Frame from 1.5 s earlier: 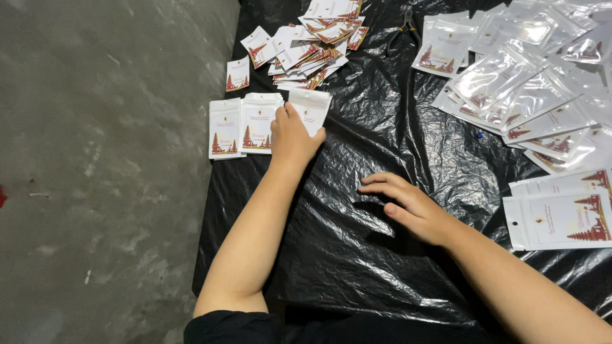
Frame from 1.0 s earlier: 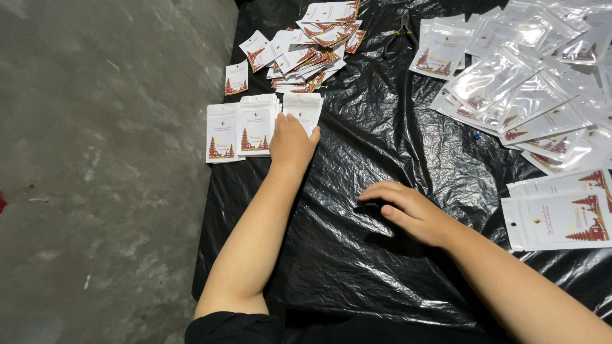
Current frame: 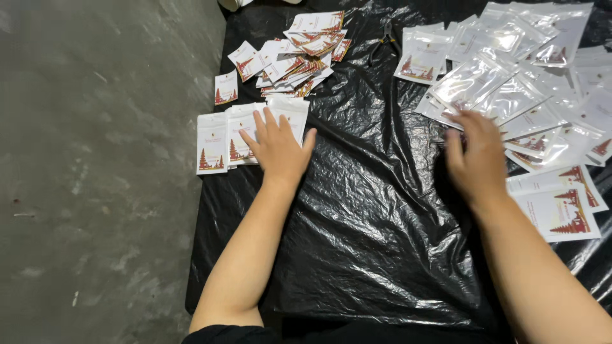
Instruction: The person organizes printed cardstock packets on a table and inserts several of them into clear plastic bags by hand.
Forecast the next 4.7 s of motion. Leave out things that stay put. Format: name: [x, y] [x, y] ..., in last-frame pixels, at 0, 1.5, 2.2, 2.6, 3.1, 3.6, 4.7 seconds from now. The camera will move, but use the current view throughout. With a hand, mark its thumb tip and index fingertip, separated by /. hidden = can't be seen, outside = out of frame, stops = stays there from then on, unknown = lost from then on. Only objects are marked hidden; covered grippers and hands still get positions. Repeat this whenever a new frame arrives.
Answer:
white printed pouch: [508, 104] [483, 106] [487, 113] [469, 124] [342, 174] [333, 179] [341, 183]
left hand: [314, 131]/[281, 117] [372, 196]/[373, 173] [364, 190]/[367, 170] [359, 186]/[363, 168] [318, 160]/[357, 153] [326, 159]/[368, 165] [339, 160]/[369, 161]
right hand: [450, 131]/[449, 117] [473, 129]/[466, 145] [515, 121]/[515, 116] [502, 118]/[500, 123] [395, 196]/[378, 192] [437, 142]/[442, 129] [512, 124]/[504, 106]

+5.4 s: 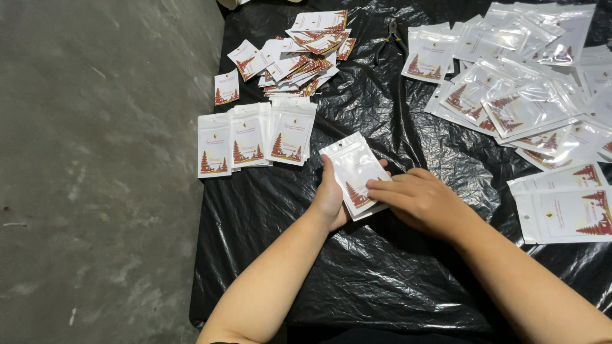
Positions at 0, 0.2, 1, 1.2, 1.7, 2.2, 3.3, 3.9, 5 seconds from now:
white printed pouch: [524, 107] [524, 107] [525, 108] [519, 116] [508, 120] [363, 169] [361, 176] [360, 177] hidden
white printed pouch: [473, 90] [473, 90] [473, 90] [473, 90] [473, 90] [473, 90] [466, 114] [465, 114] [359, 181]
left hand: [322, 154]/[378, 157] [349, 159]/[381, 163] [359, 166]/[380, 162] [360, 165]/[380, 162] [352, 157]/[383, 163] [324, 152]/[373, 159] [365, 169]/[378, 163] [360, 163]/[384, 167] [359, 167]/[385, 171]
right hand: [388, 197]/[370, 191] [384, 201]/[369, 198] [482, 138]/[504, 127] [486, 140]/[504, 140] [525, 119]/[523, 120] [388, 197]/[375, 191] [457, 142]/[457, 134] [461, 142]/[455, 151] [437, 146]/[438, 127]

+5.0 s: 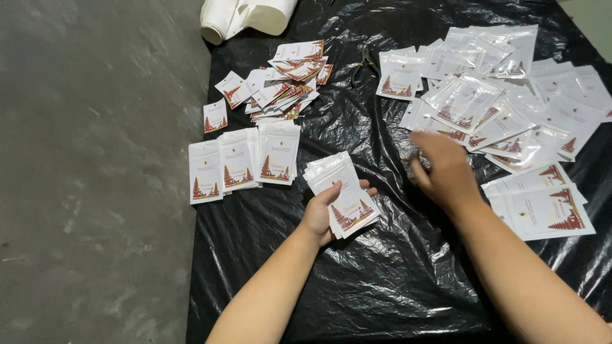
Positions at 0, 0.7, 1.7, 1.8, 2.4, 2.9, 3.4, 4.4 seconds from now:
white printed pouch: [469, 103] [453, 128] [339, 192] [347, 196] [344, 196] [346, 197] hidden hidden
white printed pouch: hidden hidden [463, 116] [463, 116] [456, 130] [440, 124] [343, 194] [343, 198]
left hand: [342, 182]/[367, 184] [338, 181]/[368, 186] [342, 184]/[359, 185] [351, 196]/[367, 184] [340, 188]/[364, 188] [334, 178]/[367, 187] [337, 178]/[364, 185] [333, 175]/[367, 187]
right hand: [412, 158]/[409, 140] [439, 152]/[446, 144] [367, 215]/[362, 215] [390, 173]/[388, 166] [441, 162]/[452, 149] [437, 148]/[439, 151] [353, 229]/[349, 224] [449, 156]/[452, 164]

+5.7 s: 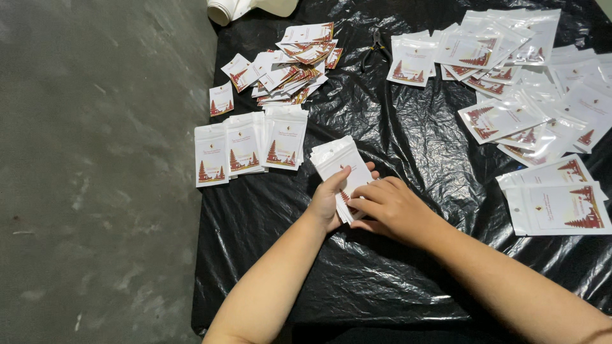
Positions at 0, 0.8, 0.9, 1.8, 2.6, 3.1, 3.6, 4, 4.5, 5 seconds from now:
white printed pouch: [502, 117] [493, 125] [490, 128] [435, 133] [345, 176] [345, 176] [349, 179] stops
white printed pouch: hidden hidden hidden [517, 118] [517, 118] [517, 118] [519, 122] [508, 128] [505, 127] [505, 116]
left hand: [349, 167]/[370, 165] [308, 157]/[364, 158] stops
right hand: [351, 221]/[355, 204] [457, 149]/[477, 132] [457, 148]/[476, 149] [455, 140]/[447, 131] [374, 209]/[358, 204] [378, 196]/[370, 189] [499, 155]/[489, 137] [493, 147]/[483, 147] [457, 154]/[485, 142] [488, 130]/[486, 137]

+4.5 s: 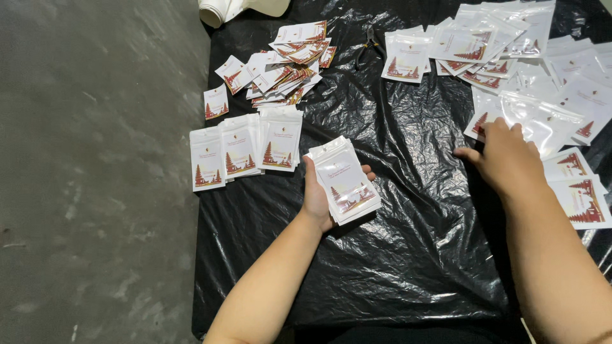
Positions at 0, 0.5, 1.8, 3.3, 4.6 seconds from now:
white printed pouch: [500, 122] [500, 111] [348, 177] [348, 184] [348, 189]
white printed pouch: [553, 128] [553, 128] [553, 128] [552, 125] [363, 170]
left hand: [303, 157]/[357, 156] [303, 157]/[357, 155] [339, 163]/[366, 165] [318, 157]/[368, 165] [324, 159]/[367, 166]
right hand: [453, 151]/[482, 138] [483, 125]/[482, 132] [364, 206]/[364, 208] [501, 147]/[517, 150] [395, 191]/[378, 174]

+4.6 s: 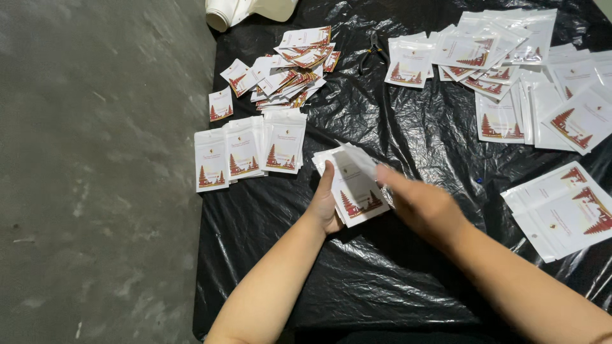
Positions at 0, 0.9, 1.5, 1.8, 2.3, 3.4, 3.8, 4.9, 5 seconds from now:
stack of white printed pouches: hidden [372, 180] [379, 172] [377, 161] [386, 158] [327, 128] stops
large white printed pouch: [582, 118] [582, 118] [582, 118] [582, 118] [582, 118] [582, 118] [582, 118] [606, 116] [603, 117]
left hand: [328, 160]/[370, 169] [369, 196]/[348, 157] [368, 190]/[349, 157] [358, 175]/[346, 152] [399, 183]/[371, 164] [347, 137]/[327, 139] [345, 135]/[325, 132] [441, 183]/[407, 159] [438, 185]/[411, 159]
right hand: [398, 193]/[382, 175] [386, 191]/[384, 172] [388, 181]/[386, 161] [387, 181]/[387, 163] [383, 191]/[393, 177] [383, 190]/[390, 160] [384, 193]/[392, 161] [523, 124]/[567, 108] [526, 125]/[574, 107]

